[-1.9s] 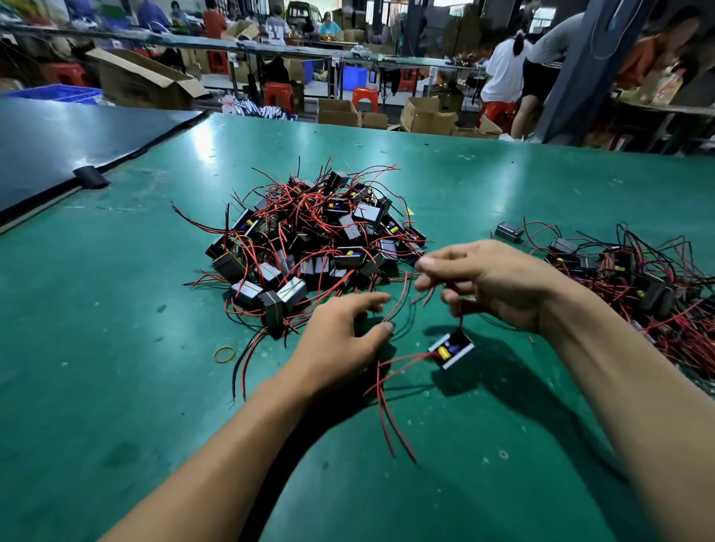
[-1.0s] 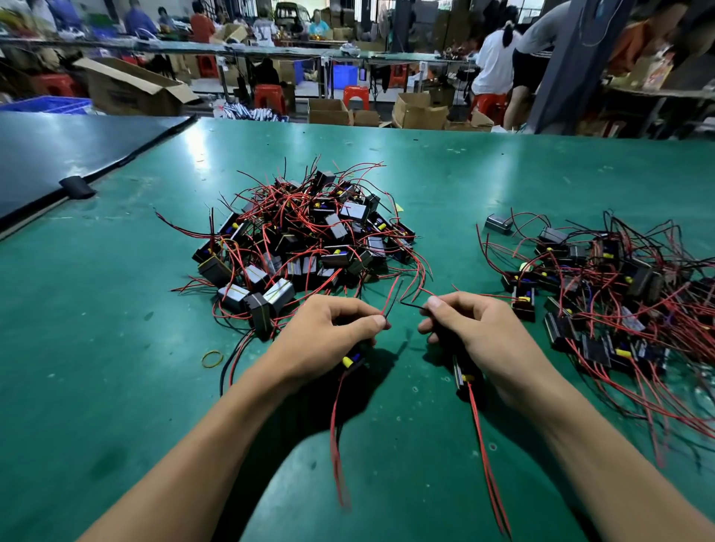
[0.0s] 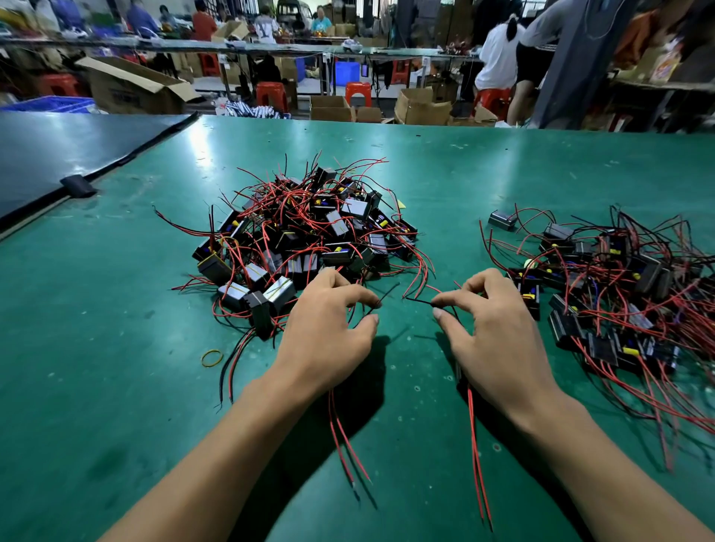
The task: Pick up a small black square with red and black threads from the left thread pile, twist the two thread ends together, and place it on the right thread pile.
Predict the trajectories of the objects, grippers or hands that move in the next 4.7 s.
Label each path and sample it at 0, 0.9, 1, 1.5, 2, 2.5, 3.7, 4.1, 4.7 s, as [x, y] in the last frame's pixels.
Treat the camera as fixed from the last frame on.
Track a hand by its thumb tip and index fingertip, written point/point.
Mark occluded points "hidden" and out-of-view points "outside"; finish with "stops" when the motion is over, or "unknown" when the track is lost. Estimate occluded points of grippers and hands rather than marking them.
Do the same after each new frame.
small black module with red and black wires: [460, 375] hidden hidden hidden hidden hidden hidden hidden [472, 385]
left hand: [375, 310]/[379, 296] [398, 305]/[402, 298] [391, 300]/[398, 288] [388, 299]/[403, 293] [403, 306]/[404, 312] [388, 297]/[402, 290] [402, 313]/[405, 306] [404, 311]/[409, 315] [405, 313]/[408, 312]
right hand: [438, 313]/[437, 303] [427, 308]/[423, 307] [426, 305]/[426, 310] [413, 315]/[413, 322] [410, 319]/[409, 322] [410, 318]/[409, 323] [404, 311]/[404, 304] [418, 309]/[412, 305] [409, 313]/[411, 326]

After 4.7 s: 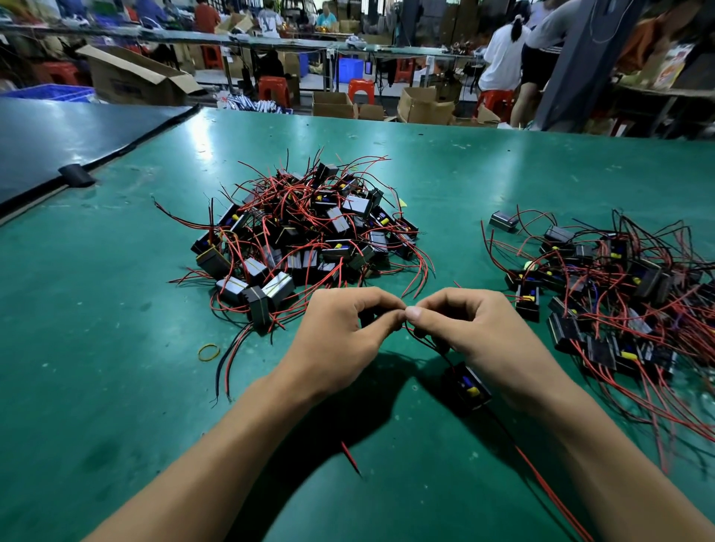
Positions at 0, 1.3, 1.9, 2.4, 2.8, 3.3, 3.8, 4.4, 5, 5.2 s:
small black module with red and black wires: hidden hidden hidden hidden hidden hidden hidden [327, 347] [333, 365] [331, 366]
left hand: [403, 313]/[406, 311] [399, 306]/[404, 304] [401, 303]/[405, 306] [402, 308]/[408, 309] [403, 314]/[406, 315] [400, 311]/[405, 315] [404, 315]/[406, 320] [353, 277]/[355, 271] [384, 324]/[387, 316] [377, 317]/[383, 312]
right hand: [407, 312]/[409, 325] [425, 302]/[415, 316] [419, 304]/[409, 314] [415, 301]/[415, 321] [411, 313]/[412, 321] [417, 299]/[412, 318] [411, 322]/[412, 328] [443, 308]/[431, 317] [412, 330]/[396, 337] [412, 337]/[395, 351]

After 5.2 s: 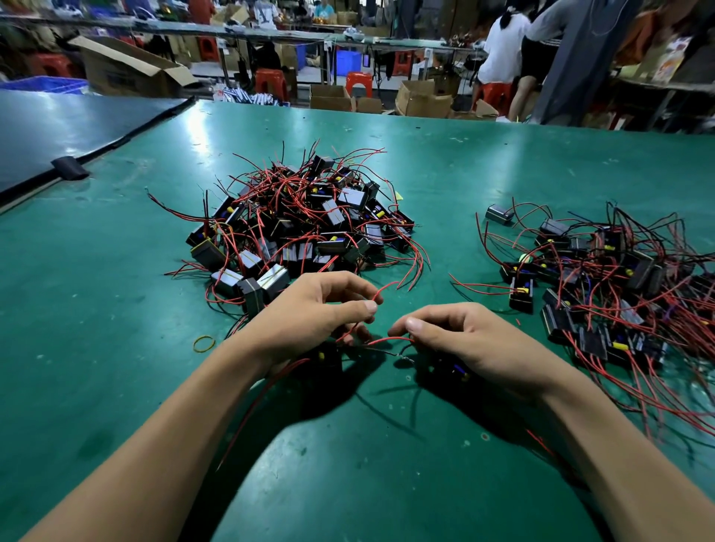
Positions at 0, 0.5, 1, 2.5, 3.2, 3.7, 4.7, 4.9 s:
small black module with red and black wires: [456, 369] [455, 365] [452, 367] [443, 385] [433, 384] [427, 390] [425, 382] [430, 394]
left hand: [373, 308]/[378, 302] [371, 289]/[381, 294] [382, 295]/[387, 299] [393, 305]/[398, 317] [381, 288]/[383, 294] [391, 282]/[393, 287] [391, 286]/[389, 284] [395, 294]/[394, 293]
right hand: [407, 326]/[390, 340] [410, 330]/[397, 328] [402, 325]/[395, 327] [411, 303]/[413, 312] [413, 302]/[412, 293] [404, 300]/[402, 299] [400, 283]/[393, 267] [401, 284]/[397, 281]

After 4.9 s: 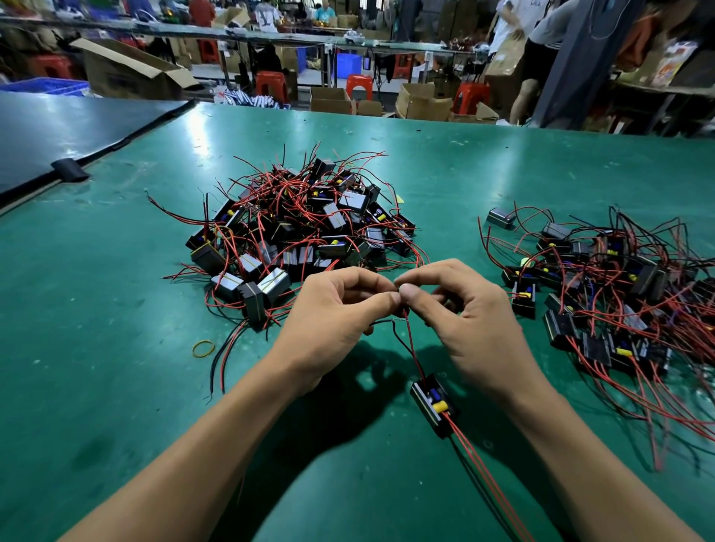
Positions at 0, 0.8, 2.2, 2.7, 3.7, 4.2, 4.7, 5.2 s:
small black module with red and black wires: [433, 402] [440, 423] [434, 424] [440, 434] [427, 428] [430, 437] [427, 428] [428, 429]
left hand: [397, 300]/[396, 298] [403, 319]/[404, 316] [394, 314]/[393, 312] [398, 320]/[399, 317] [397, 317]/[400, 317] [400, 322]/[402, 320] [397, 316]/[398, 314] [401, 315]/[402, 312]
right hand: [403, 290]/[399, 287] [417, 298]/[404, 307] [409, 316]/[402, 314] [406, 303]/[410, 323] [407, 311]/[402, 302] [406, 315]/[410, 328] [405, 320]/[405, 305] [412, 296]/[409, 320]

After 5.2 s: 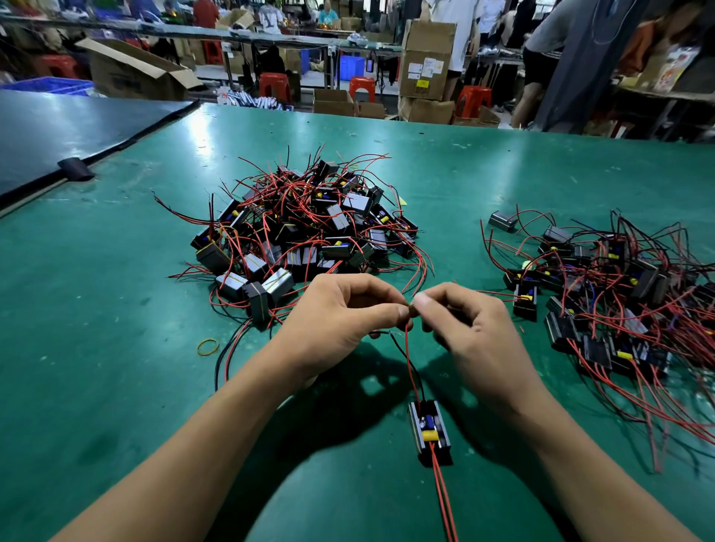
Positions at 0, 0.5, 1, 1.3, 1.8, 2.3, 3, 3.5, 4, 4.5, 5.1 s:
small black module with red and black wires: [429, 428] [434, 422] [457, 368] [456, 383] [469, 360] hidden hidden hidden hidden [555, 290] [555, 290]
small black module with red and black wires: hidden hidden [407, 319] [433, 338] [432, 327] [445, 332] hidden hidden hidden [530, 298] [530, 298]
left hand: [403, 316]/[404, 313] [387, 295]/[395, 291] [385, 312]/[395, 313] [405, 333]/[418, 330] [403, 333]/[417, 334] [368, 318]/[386, 317] [370, 320]/[386, 320] [369, 318]/[385, 318] [368, 317]/[385, 317] [367, 315]/[384, 312] [350, 292]/[355, 279]
right hand: [414, 298]/[411, 321] [424, 294]/[423, 316] [492, 261]/[501, 250] [491, 265]/[483, 272] [464, 283]/[481, 280] [426, 317]/[434, 323] [454, 303]/[478, 316] [440, 282]/[471, 304] [520, 248]/[545, 269] [394, 262]/[396, 256] [340, 250]/[355, 241]

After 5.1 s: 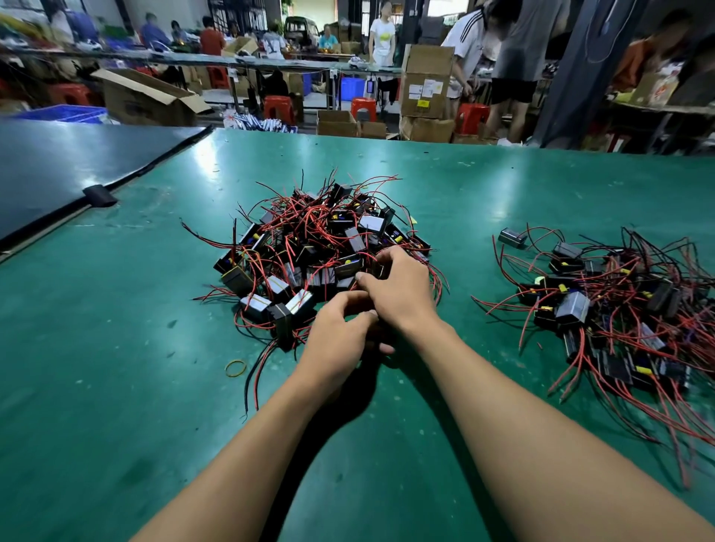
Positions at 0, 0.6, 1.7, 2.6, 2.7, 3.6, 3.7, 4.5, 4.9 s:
small black module with red and black wires: [378, 268] [429, 266] [450, 326] hidden hidden [445, 361] [445, 362] [440, 359] [438, 361]
small black module with red and black wires: [349, 266] hidden [403, 371] [375, 365] hidden hidden hidden hidden hidden
left hand: [372, 313]/[377, 300] [382, 300]/[392, 311] [407, 354]/[410, 331] [395, 331]/[400, 309] [397, 326]/[401, 308] [392, 328]/[411, 310] [395, 329]/[414, 308] [403, 313]/[410, 304] [409, 318]/[418, 310]
right hand: [359, 271]/[374, 262] [429, 261]/[419, 260] [454, 329]/[442, 316] [444, 329]/[434, 321] [447, 327]/[433, 314] [422, 325]/[420, 329] [423, 325]/[420, 329] [433, 313]/[428, 318] [421, 321]/[417, 324]

